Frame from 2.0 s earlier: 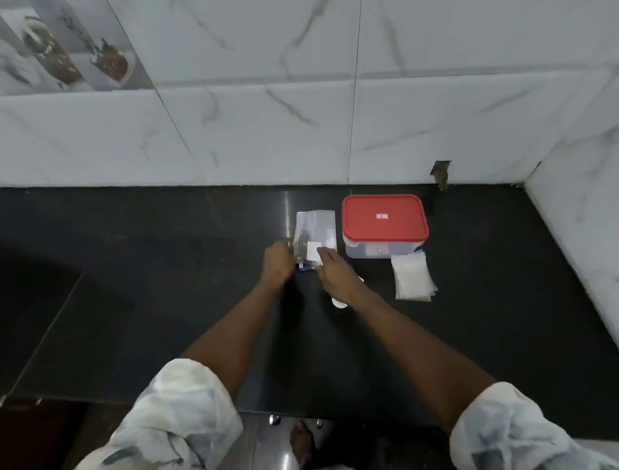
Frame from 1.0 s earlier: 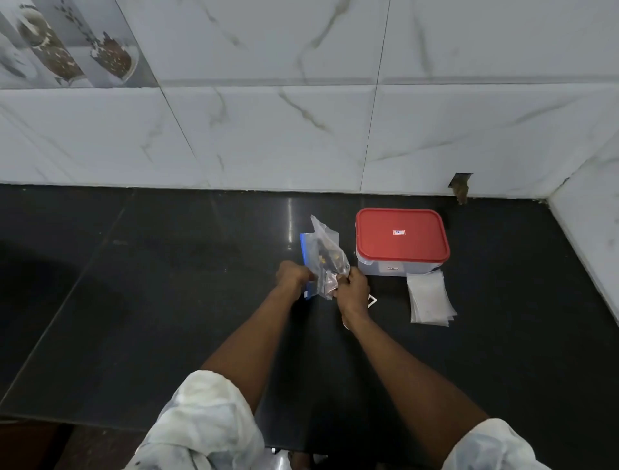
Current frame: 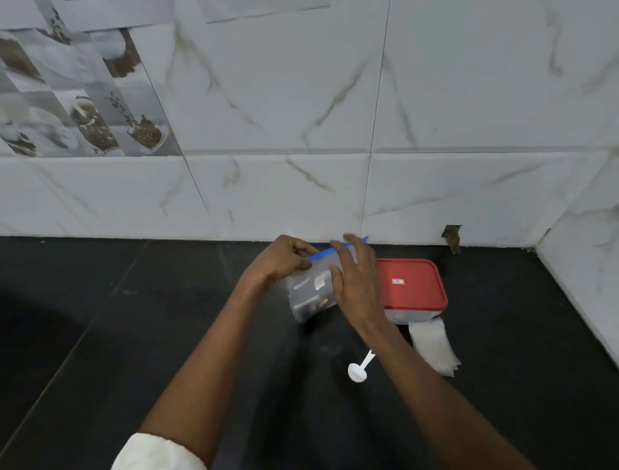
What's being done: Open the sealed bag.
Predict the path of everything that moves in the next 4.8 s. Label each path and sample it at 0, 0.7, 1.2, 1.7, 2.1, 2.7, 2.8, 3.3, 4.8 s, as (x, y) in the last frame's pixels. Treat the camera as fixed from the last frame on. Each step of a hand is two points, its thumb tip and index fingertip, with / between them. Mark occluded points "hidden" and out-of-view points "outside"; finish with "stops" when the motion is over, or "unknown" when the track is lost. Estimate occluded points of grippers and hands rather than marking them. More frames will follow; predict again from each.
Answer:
clear zip bag with blue seal: (313, 288) (315, 298) (313, 301) (312, 291) (315, 287) (319, 291) (316, 292) (312, 294) (308, 311)
left hand: (303, 267)/(318, 259) (299, 279)/(294, 270) (295, 279)/(289, 272) (283, 270)/(276, 262) (284, 243)/(266, 253) (290, 274)/(290, 278) (288, 274)/(287, 280) (293, 279)/(297, 279) (302, 300)/(298, 286)
right hand: (338, 265)/(333, 249) (321, 265)/(315, 261) (295, 265)/(294, 266) (356, 252)/(356, 255) (348, 261)/(341, 258) (347, 258)/(344, 257) (347, 260)/(343, 253) (341, 281)/(333, 280) (316, 293)/(321, 298)

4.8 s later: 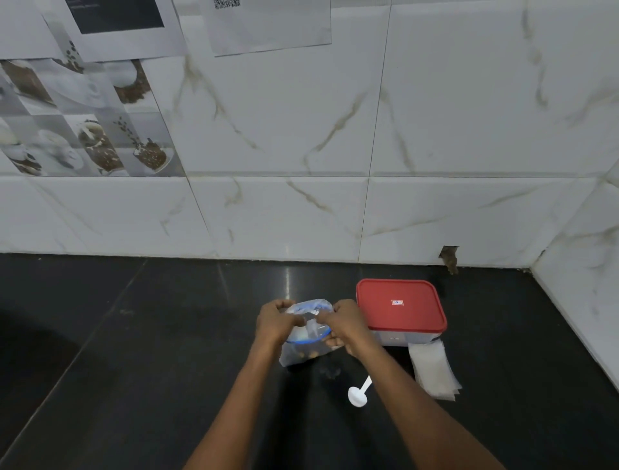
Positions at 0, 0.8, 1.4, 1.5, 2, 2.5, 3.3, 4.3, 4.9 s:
clear zip bag with blue seal: (308, 333) (312, 330) (315, 325) (316, 325) (315, 335) (305, 337) (310, 337) (311, 345) (315, 346)
left hand: (302, 322)/(298, 307) (281, 313)/(284, 312) (295, 318)/(292, 319) (297, 320)/(298, 318) (288, 334)/(299, 329) (281, 326)/(296, 323) (282, 336)/(289, 335) (285, 342)/(272, 340) (298, 342)/(308, 344)
right hand: (316, 314)/(321, 319) (343, 305)/(347, 290) (328, 315)/(338, 313) (328, 321)/(332, 322) (343, 337)/(336, 324) (331, 311)/(316, 328) (339, 337)/(335, 331) (346, 333)/(346, 324) (325, 338)/(319, 340)

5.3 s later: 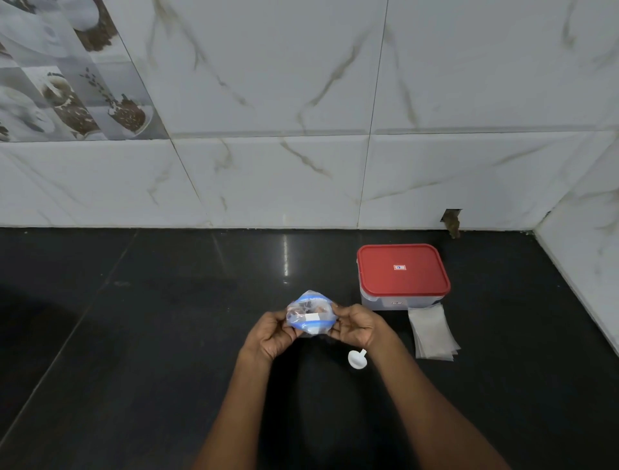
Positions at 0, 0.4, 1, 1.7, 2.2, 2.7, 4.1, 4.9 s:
clear zip bag with blue seal: (311, 313) (310, 324) (311, 321) (306, 333) (314, 326) (319, 322) (317, 336) (317, 330)
left hand: (294, 316)/(306, 311) (276, 305)/(296, 310) (299, 315)/(293, 302) (285, 323)/(294, 330) (293, 320)/(302, 325) (306, 301)/(307, 307) (296, 337)/(293, 327) (300, 325)/(293, 319)
right hand: (331, 311)/(323, 309) (343, 296)/(324, 314) (329, 319)/(331, 312) (325, 305)/(316, 318) (335, 310)/(332, 311) (333, 299)/(326, 310) (344, 326)/(347, 319) (335, 325)/(338, 313)

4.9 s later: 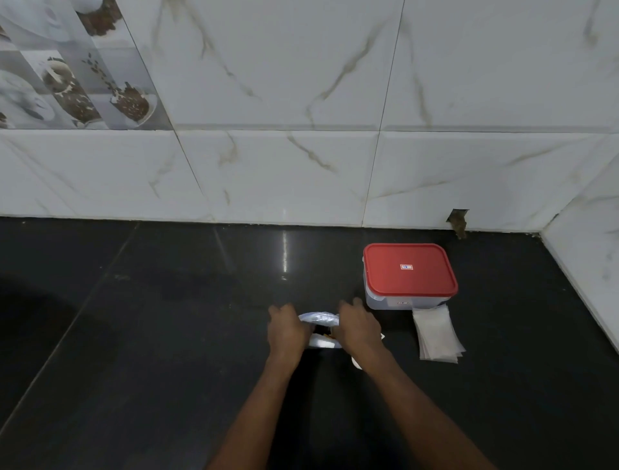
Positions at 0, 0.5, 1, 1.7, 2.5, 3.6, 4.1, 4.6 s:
clear zip bag with blue seal: (321, 329) (327, 328) (324, 323) (322, 322) (321, 321) (326, 316) (326, 317) (335, 320)
left hand: (304, 323)/(296, 318) (309, 338)/(300, 296) (305, 325)/(309, 318) (303, 322)/(309, 317) (314, 326)/(309, 305) (303, 309)/(297, 319) (298, 314)/(299, 323) (294, 300)/(294, 311)
right hand: (339, 324)/(342, 312) (345, 310)/(348, 299) (338, 320)/(339, 316) (336, 319)/(337, 313) (326, 332)/(332, 314) (340, 314)/(343, 311) (339, 313)/(344, 316) (401, 319)/(398, 323)

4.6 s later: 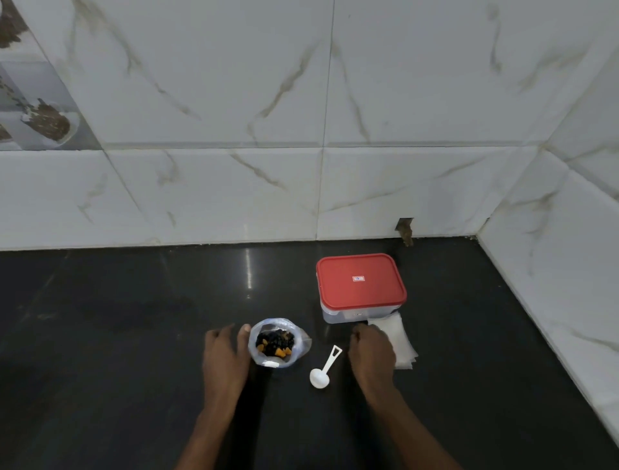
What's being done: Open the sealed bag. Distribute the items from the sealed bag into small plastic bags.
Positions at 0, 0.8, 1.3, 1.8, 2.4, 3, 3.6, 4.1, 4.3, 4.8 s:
white plastic measuring spoon: (325, 370) (325, 370) (325, 370) (325, 370) (325, 370) (325, 370) (300, 343) (281, 331) stops
small clear plastic bag: hidden (384, 332) (353, 339) (335, 337) (336, 332) (270, 309) (232, 324) (252, 339) (254, 338) (251, 332)
left hand: (247, 324)/(248, 336) (303, 360)/(308, 360) (350, 322)/(346, 332) (331, 342)/(336, 338) (342, 359)/(336, 310) (282, 321)/(270, 294) (242, 330)/(233, 308) (262, 338)/(257, 322) (265, 338)/(259, 321) (264, 337)/(254, 319)
right hand: (357, 331)/(355, 336) (386, 334)/(387, 339) (357, 358)/(349, 350) (338, 334)/(341, 347) (348, 323)/(343, 330) (340, 341)/(332, 339) (315, 348)/(311, 342) (297, 370)/(294, 353) (285, 343)/(286, 335) (295, 332)/(293, 338)

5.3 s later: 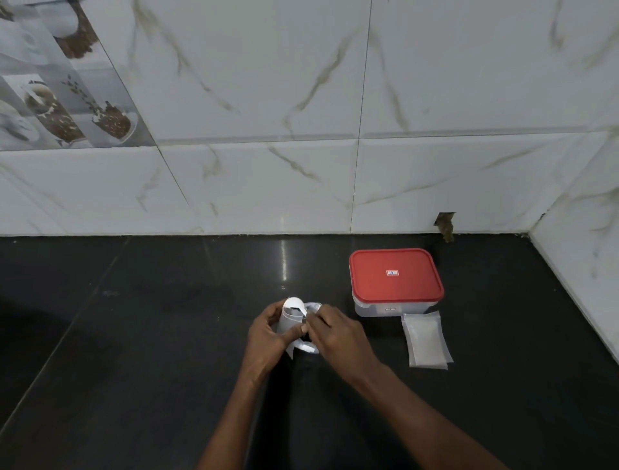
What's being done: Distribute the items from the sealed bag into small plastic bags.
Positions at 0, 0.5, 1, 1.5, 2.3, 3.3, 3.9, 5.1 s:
white plastic measuring spoon: (299, 307) (319, 319) (304, 321) (313, 319) (296, 304) (308, 322) (306, 312) (316, 319)
left hand: (307, 329)/(296, 305) (292, 324)/(285, 306) (289, 325)/(286, 310) (292, 327)/(286, 310) (303, 334)/(293, 312) (296, 337)/(289, 322) (308, 338)/(291, 312) (298, 333)/(291, 316)
right hand: (313, 322)/(312, 319) (327, 330)/(330, 330) (309, 339)/(312, 335) (328, 323)/(326, 329) (315, 320)/(312, 316) (322, 326)/(322, 332) (316, 319)/(310, 326) (330, 322)/(329, 327)

